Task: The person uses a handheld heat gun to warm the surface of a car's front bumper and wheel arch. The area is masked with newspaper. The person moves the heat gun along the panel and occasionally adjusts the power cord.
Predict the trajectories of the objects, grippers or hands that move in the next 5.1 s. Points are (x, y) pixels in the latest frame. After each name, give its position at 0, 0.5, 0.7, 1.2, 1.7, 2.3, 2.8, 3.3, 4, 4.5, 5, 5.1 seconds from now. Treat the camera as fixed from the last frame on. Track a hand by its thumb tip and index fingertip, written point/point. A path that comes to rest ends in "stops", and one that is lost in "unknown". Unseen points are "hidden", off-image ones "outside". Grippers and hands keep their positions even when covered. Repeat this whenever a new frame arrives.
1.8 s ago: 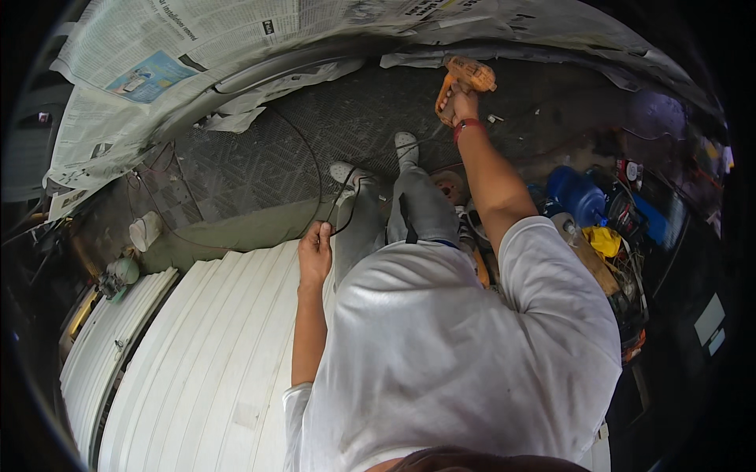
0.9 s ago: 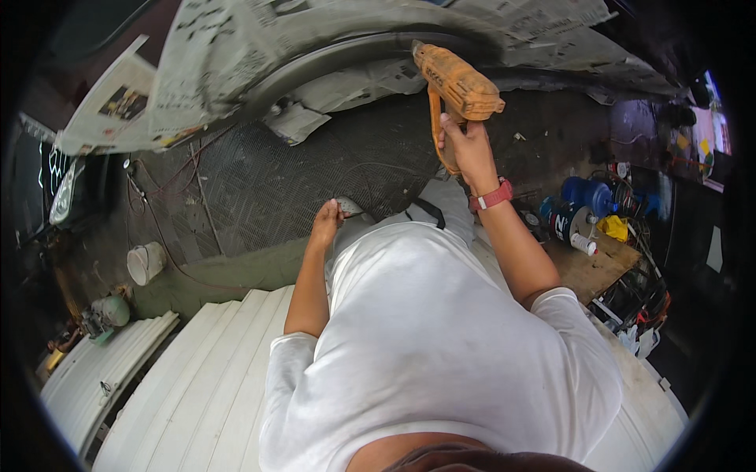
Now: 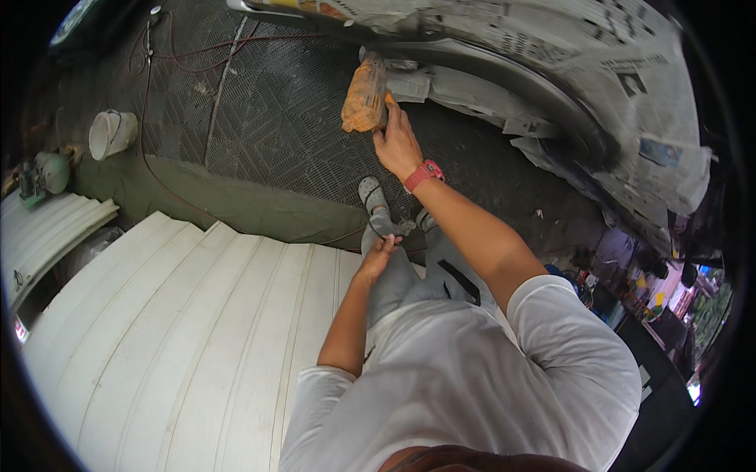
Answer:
orange heat gun: (366, 94) (344, 88) (363, 96) (493, 152) (585, 209) (561, 196) (537, 163) (539, 178) (421, 121) (458, 143) (575, 213) (575, 211)
black power cord: (380, 234) (368, 219) (372, 223) (396, 232) (443, 241) (466, 239) (466, 241) (464, 240) (431, 238) (400, 242) (421, 239) (428, 241)
left hand: (391, 232)/(395, 238) (390, 228)/(394, 233) (391, 231)/(394, 236) (412, 240)/(404, 242) (452, 244)/(436, 245) (474, 246)/(462, 245) (471, 248)/(458, 249) (470, 249)/(457, 248) (430, 244)/(419, 245) (409, 250)/(400, 249) (428, 248)/(416, 245) (436, 249)/(423, 246)
right hand: (377, 131)/(390, 104) (352, 109)/(364, 90) (371, 118)/(382, 98) (471, 189)/(476, 176) (569, 213)/(568, 212) (558, 191)/(552, 191) (529, 177)/(539, 173) (527, 196)/(542, 187) (439, 147)/(438, 126) (452, 175)/(459, 158) (569, 214)/(563, 212) (571, 209)/(564, 208)

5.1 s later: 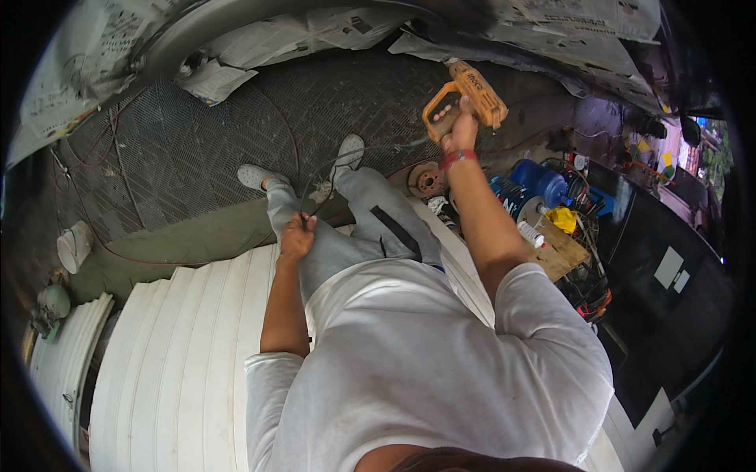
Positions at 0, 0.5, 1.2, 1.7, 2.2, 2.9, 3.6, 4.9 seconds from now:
orange heat gun: (474, 96) (497, 73) (189, 123) (167, 109) (129, 143) (49, 179) (56, 196) (63, 185)
black power cord: (304, 212) (321, 198) (238, 240) (184, 239) (163, 217) (127, 226) (97, 231) (78, 226)
left hand: (314, 218)/(304, 218) (321, 204)/(306, 201) (220, 230)/(236, 236) (178, 236)/(194, 236) (169, 224)/(174, 224) (130, 223)/(142, 225) (124, 251)/(131, 244) (64, 197)/(73, 190)
right hand: (463, 96)/(457, 98) (478, 82)/(474, 83) (194, 169)/(201, 142) (157, 155)/(174, 142) (134, 177)/(138, 153) (55, 201)/(55, 181) (58, 220)/(63, 202) (67, 216)/(67, 192)

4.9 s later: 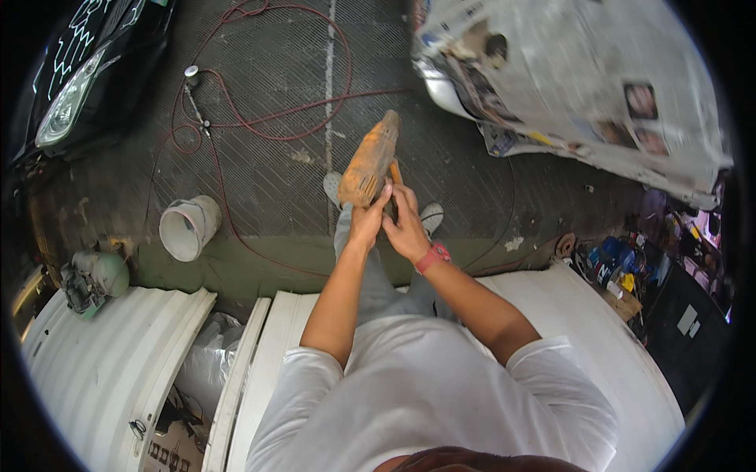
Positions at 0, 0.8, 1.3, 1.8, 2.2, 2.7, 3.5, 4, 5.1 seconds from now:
orange heat gun: (370, 163) (286, 168) (242, 150) (290, 39) outside outside outside outside hidden
black power cord: (487, 250) (447, 245) (420, 259) (424, 204) (405, 175) (403, 131) (406, 108) (402, 136) (430, 168)
left hand: (388, 186)/(382, 179) (295, 190)/(301, 190) (261, 164)/(261, 171) (302, 60)/(291, 57) (328, 2)/(320, 0) outside outside outside outside
right hand: (378, 215)/(391, 181) (496, 226)/(500, 220) (455, 266)/(459, 264) (441, 211)/(448, 212) (411, 179)/(420, 184) (400, 144)/(409, 151) (401, 135)/(410, 144) (398, 142)/(408, 150) (397, 158)/(407, 165)

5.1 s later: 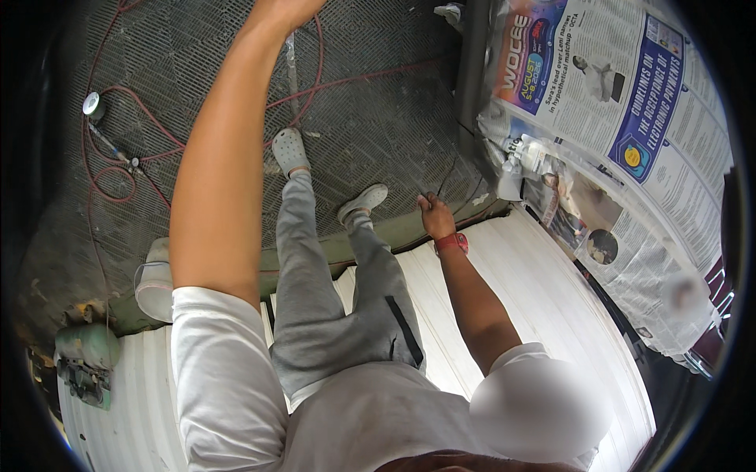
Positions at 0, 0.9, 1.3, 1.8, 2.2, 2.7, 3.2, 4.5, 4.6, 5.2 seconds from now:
orange heat gun: hidden (389, 183) (373, 170) (445, 247) (450, 256) (440, 222) (455, 262) (456, 209) (459, 207) (532, 224)
black power cord: (439, 186) (421, 219) (431, 224) (461, 230) (448, 243) (449, 247) (465, 251) (492, 274) (492, 274) (515, 262)
left hand: outside (372, 209)/(366, 187) (390, 202)/(376, 189) (453, 274)/(439, 250) (446, 274)/(440, 255) (439, 245)/(427, 226) (463, 284)/(444, 265) (316, 337)/(302, 326) (306, 347)/(295, 338) unknown
right hand: (419, 197)/(425, 198) (431, 230)/(437, 228) (442, 239)/(449, 235) (453, 250)/(459, 243) (459, 259)/(464, 250) (461, 264)/(465, 256) (455, 267)/(456, 261) (439, 250)/(437, 223) (441, 247)/(438, 221) (519, 230)/(522, 220)

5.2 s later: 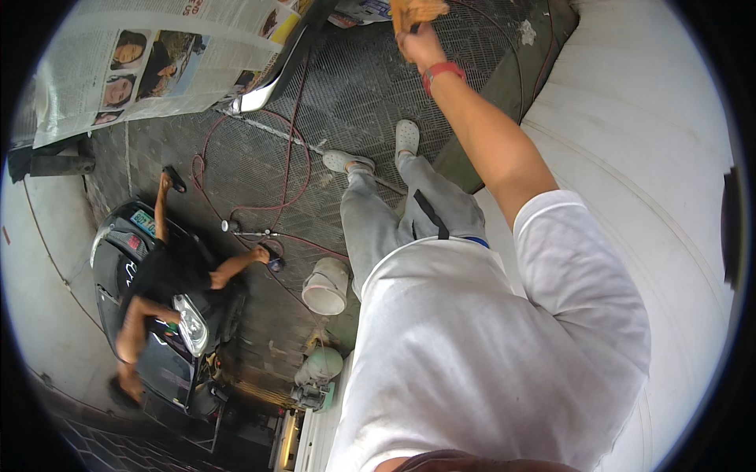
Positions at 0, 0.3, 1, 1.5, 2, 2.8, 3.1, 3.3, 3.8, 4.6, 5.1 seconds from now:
orange heat gun: (416, 12) (345, 90) (380, 51) (403, 28) (310, 143) (238, 172) (212, 211) (209, 202) (173, 153) (122, 118) (120, 111)
black power cord: (510, 50) (516, 75) (516, 75) (516, 75) (516, 75) (516, 75) (516, 75) (241, 215) (200, 159) hidden hidden
right hand: (396, 40)/(412, 22) (373, 121)/(371, 100) outside (399, 63)/(405, 50) (344, 159)/(336, 140) (263, 205)/(262, 182) (246, 242)/(230, 219) (254, 221)/(242, 202) (371, 219)/(380, 206) (288, 236)/(301, 228) (280, 235)/(294, 227)

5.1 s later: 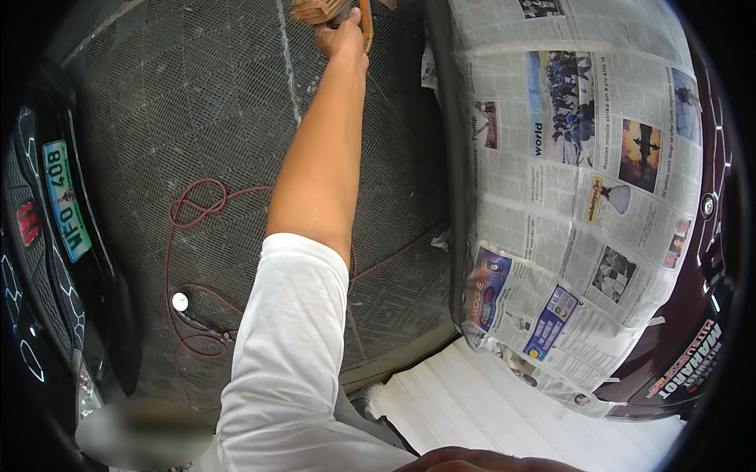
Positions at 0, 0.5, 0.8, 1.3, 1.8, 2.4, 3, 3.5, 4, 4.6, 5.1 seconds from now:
orange heat gun: (325, 11) (333, 38) (374, 114) (386, 215) (390, 250) (393, 289) (433, 373) (506, 411) (528, 374) (506, 327) (532, 330)
black power cord: hidden hidden hidden hidden hidden hidden (459, 388) (492, 410) (512, 424) (528, 377) (544, 369)
left hand: (358, 12)/(326, 8) (351, 52)/(330, 46) (365, 138)/(350, 121) (360, 222)/(356, 201) (357, 91)/(331, 80) (372, 303)/(367, 282) (419, 386)/(423, 373) (488, 427)/(492, 411) (462, 397)/(457, 384) (457, 372)/(447, 366) (484, 367)/(477, 365)
right hand: (424, 428)/(427, 422) (431, 444)/(433, 438) (437, 468)/(439, 462) (439, 466)/(442, 459) (441, 464)/(444, 457) (419, 454)/(423, 447) (381, 441)/(382, 435) (469, 427)/(484, 418) (520, 385)/(517, 374) (503, 339)/(496, 331) (526, 339)/(527, 331)

